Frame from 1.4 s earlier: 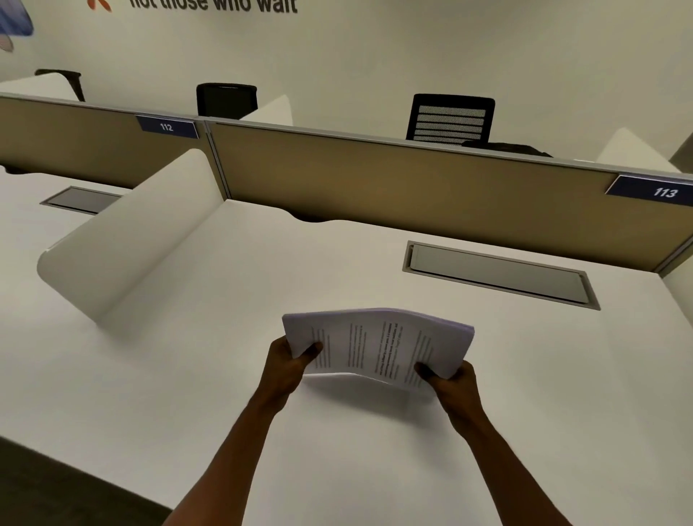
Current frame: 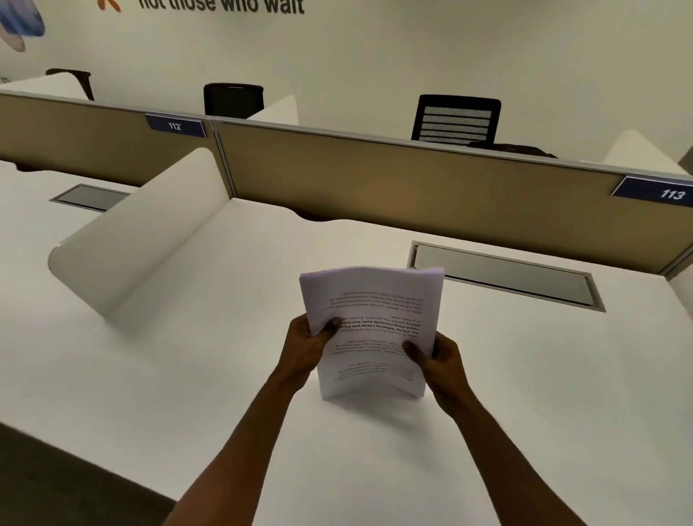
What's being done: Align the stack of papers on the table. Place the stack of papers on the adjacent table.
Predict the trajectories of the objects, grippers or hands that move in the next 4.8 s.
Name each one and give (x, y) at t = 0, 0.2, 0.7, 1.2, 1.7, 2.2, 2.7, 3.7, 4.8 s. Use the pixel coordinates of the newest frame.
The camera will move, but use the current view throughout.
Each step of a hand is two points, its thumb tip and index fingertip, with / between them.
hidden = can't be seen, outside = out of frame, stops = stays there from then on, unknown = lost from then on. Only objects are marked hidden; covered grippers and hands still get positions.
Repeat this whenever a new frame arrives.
stack of printed white papers: (371, 331) (376, 328) (378, 328) (369, 318) (370, 342) (366, 347) (364, 321) (284, 288) (230, 221)
left hand: (340, 318)/(342, 313) (340, 324)/(343, 317) (347, 324)/(342, 308) (345, 275)/(346, 274) (314, 320)/(316, 321) (314, 335)/(307, 320) (330, 280)/(335, 285) (236, 270)/(247, 269) (208, 209)/(203, 200)
right hand: (403, 342)/(404, 329) (405, 343)/(406, 329) (404, 351)/(404, 336) (418, 315)/(411, 311) (418, 351)/(421, 338) (412, 360)/(417, 345) (405, 304)/(402, 292) (316, 289)/(317, 280) (258, 223)/(251, 222)

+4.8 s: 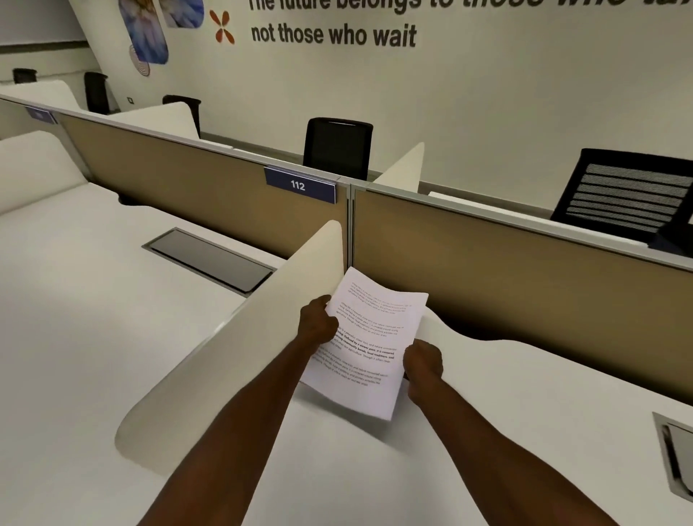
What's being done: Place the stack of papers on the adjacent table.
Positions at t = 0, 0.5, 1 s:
right hand: (407, 351)/(400, 352) (402, 351)/(392, 350) (400, 350)/(413, 342)

